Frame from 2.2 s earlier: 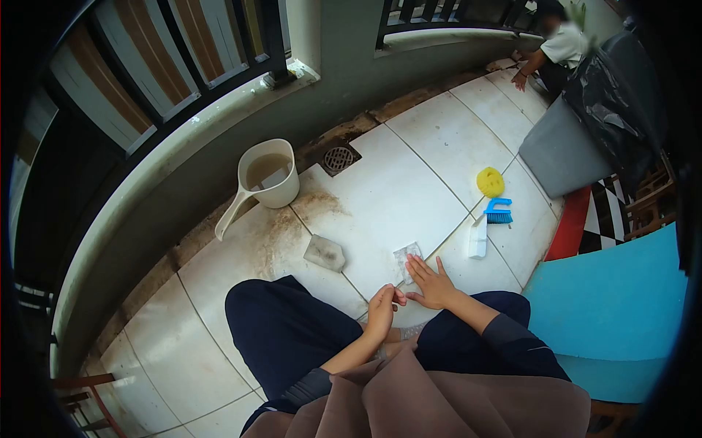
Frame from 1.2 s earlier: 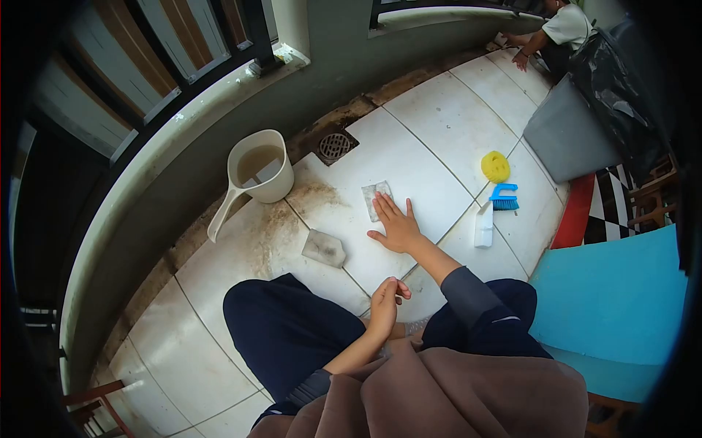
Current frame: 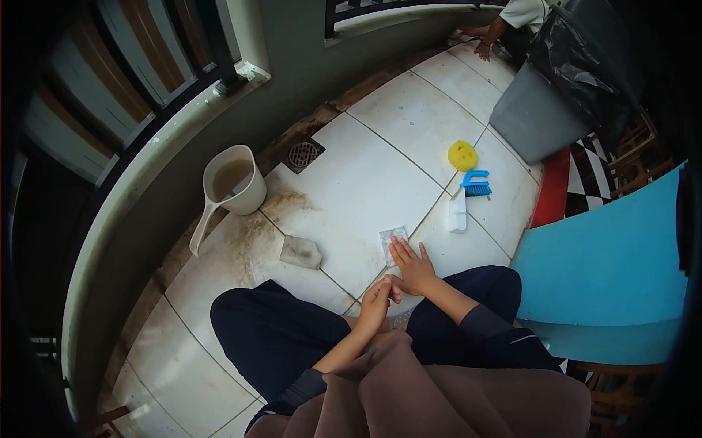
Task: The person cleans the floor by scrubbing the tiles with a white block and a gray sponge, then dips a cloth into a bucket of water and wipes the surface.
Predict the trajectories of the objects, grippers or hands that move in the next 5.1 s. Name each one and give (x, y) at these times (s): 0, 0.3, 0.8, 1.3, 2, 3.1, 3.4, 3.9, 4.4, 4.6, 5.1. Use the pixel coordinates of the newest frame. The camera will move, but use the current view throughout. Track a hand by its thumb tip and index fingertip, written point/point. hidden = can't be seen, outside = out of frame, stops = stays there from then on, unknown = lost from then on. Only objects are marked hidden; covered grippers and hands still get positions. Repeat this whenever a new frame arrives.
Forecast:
thin gray square scouring cloth: (395, 245) (389, 215) (406, 275) (411, 286) stops
white scrubbing block: (457, 212) (457, 212) (457, 212) (457, 207) (406, 232) (399, 243) (400, 243) (245, 174) (226, 176) stops
left hand: (387, 279)/(398, 292) (388, 279)/(398, 292) (385, 289)/(392, 304) (371, 301)/(380, 314) (387, 293)/(392, 305) (388, 291)/(393, 302) (383, 292)/(388, 303) (315, 260)/(319, 280) (306, 248)/(311, 272) (314, 248)/(318, 271) (312, 249)/(317, 272)
right hand: (387, 277)/(393, 244) (378, 242)/(386, 214) (398, 303)/(403, 275) (447, 222)/(467, 213) (416, 249)/(411, 228) (413, 257)/(404, 236) (412, 259)/(405, 236) (243, 182)/(254, 169) (231, 180)/(228, 166) (233, 183)/(232, 168) (228, 179)/(234, 165)

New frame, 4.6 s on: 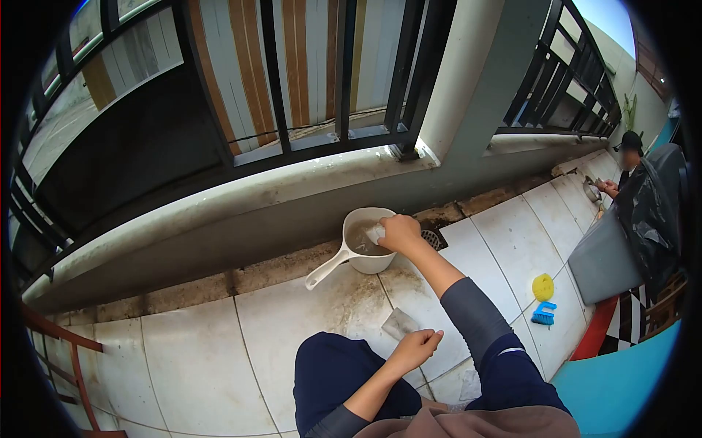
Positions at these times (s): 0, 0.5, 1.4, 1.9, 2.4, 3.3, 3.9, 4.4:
white scrubbing block: (375, 233) (375, 234) (414, 253) (502, 344) (486, 348) (490, 340) (485, 343) (501, 356)
left hand: (443, 332)/(432, 350) (443, 332)/(432, 351) (447, 338)/(435, 355) (464, 387)/(448, 401) (461, 390)/(447, 403) (466, 393)/(449, 403) (464, 392)/(447, 403) (491, 355)/(483, 356)
right hand: (381, 244)/(381, 229) (379, 239)/(384, 227) (424, 247)/(416, 248) (498, 354)/(507, 335) (485, 360)/(492, 339) (484, 356)/(502, 336) (482, 359)/(491, 344) (501, 371)/(506, 360)

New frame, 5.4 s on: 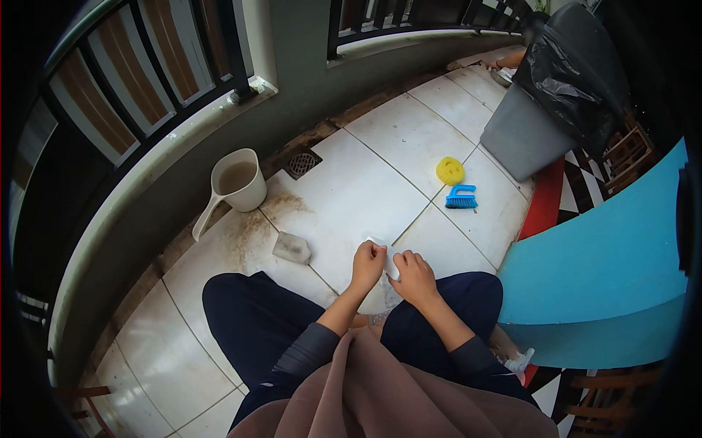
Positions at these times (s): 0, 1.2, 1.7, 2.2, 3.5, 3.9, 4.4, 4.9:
white scrubbing block: (387, 260) (384, 237) (382, 250) (384, 238) (382, 241) (397, 250) (416, 226) (395, 246)
left hand: (383, 246)/(377, 252) (380, 288)/(376, 293) (376, 290)/(371, 296) (381, 292)/(376, 297) (386, 295)/(382, 298) stops
right hand: (393, 275)/(400, 262) (391, 252)/(402, 239) (391, 266)/(399, 249) (392, 254)/(402, 238) (391, 258)/(401, 242) (409, 262)/(418, 247) (418, 244)/(428, 231) (410, 256)/(417, 242)

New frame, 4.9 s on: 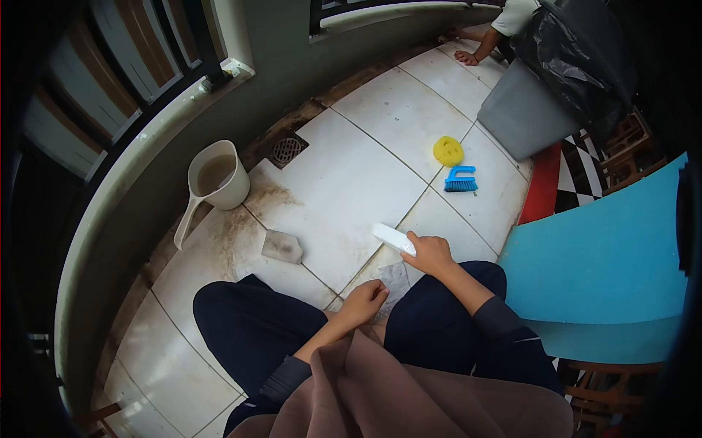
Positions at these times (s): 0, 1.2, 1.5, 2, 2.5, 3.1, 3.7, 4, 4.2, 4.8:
white scrubbing block: (394, 239) (405, 200) (399, 210) (383, 257) (350, 230) (352, 240) (343, 232) (376, 262) (344, 236) (356, 240)
left hand: (388, 290)/(382, 295) (380, 289)/(374, 294) (374, 290)/(370, 295) (359, 308)/(353, 310) (356, 300)/(349, 302) (358, 299)/(351, 301) (352, 298)/(344, 301) (361, 300)/(352, 303) stops
right hand: (410, 248)/(417, 233) (407, 220)/(417, 206) (400, 232)/(411, 216) (394, 268)/(404, 250) (362, 246)/(371, 229) (366, 258)/(374, 237) (355, 250)/(365, 233) (386, 277)/(394, 258) (357, 255)/(366, 237) (368, 258)/(378, 241)

